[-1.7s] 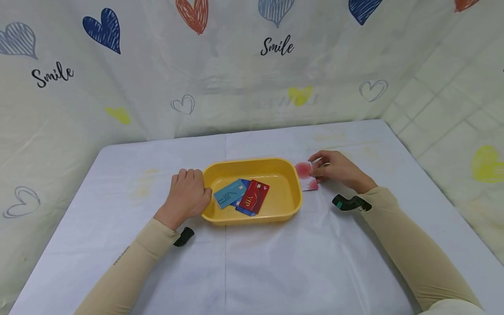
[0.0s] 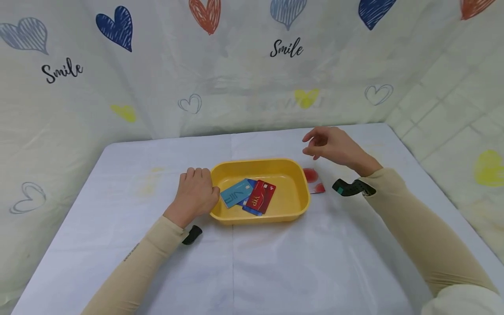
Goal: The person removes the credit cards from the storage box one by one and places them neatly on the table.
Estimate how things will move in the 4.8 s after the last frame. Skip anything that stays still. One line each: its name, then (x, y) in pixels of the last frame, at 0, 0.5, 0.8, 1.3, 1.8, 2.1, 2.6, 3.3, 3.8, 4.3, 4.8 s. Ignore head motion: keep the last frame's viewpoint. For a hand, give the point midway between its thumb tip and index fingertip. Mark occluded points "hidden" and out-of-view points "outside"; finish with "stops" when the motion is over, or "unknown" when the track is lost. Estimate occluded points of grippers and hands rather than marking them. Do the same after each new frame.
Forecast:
right hand: (310, 147) (292, 147) (279, 149) (265, 152) (253, 154) (247, 155) (240, 160) (237, 169) (240, 179) (243, 188) (251, 187)

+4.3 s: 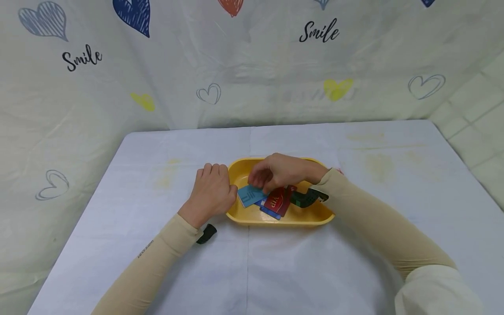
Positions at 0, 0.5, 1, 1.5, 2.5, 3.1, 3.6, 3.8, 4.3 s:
right hand: (263, 189) (272, 188) (275, 193) stops

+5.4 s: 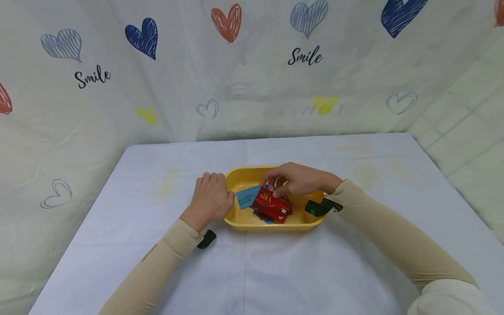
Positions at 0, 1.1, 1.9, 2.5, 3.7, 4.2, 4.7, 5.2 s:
red VIP card: (272, 205) (278, 194) (287, 187) (294, 183) (307, 175) (312, 175) (322, 175) (333, 174)
right hand: (274, 193) (282, 182) (295, 173) (302, 170) (319, 163) (324, 162) (335, 163) (348, 163)

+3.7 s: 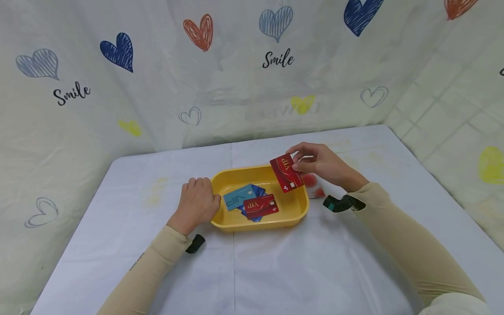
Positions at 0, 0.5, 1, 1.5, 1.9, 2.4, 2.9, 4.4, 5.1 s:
red VIP card: (287, 172) (291, 172) (301, 172) (312, 170) (317, 169) (323, 169) (327, 171) (329, 179) (324, 180)
right hand: (297, 160) (302, 159) (313, 159) (324, 158) (329, 158) (337, 158) (340, 160) (342, 171) (342, 170)

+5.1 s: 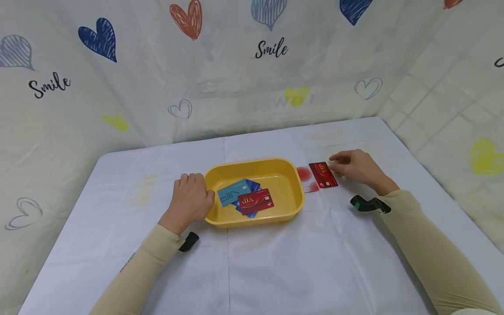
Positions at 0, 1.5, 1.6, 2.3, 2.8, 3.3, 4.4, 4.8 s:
right hand: (337, 164) (286, 153) (282, 153) (256, 164) (246, 173) (243, 186) (250, 201) (250, 200)

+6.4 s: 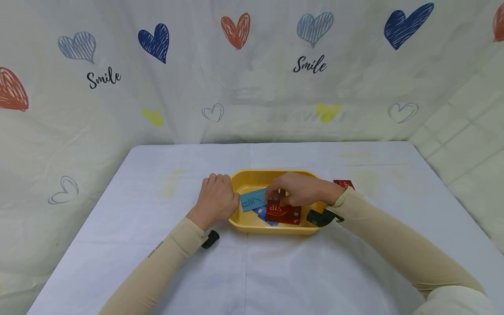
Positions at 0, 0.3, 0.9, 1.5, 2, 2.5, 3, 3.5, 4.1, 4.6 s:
red VIP card: (283, 213) (286, 215) (290, 214) (295, 208) (299, 203) (302, 195) (311, 187) (322, 184) (338, 180) (349, 176)
right hand: (281, 203) (285, 206) (288, 204) (297, 198) (303, 193) (311, 183) (322, 175) (334, 172) (353, 167) (365, 164)

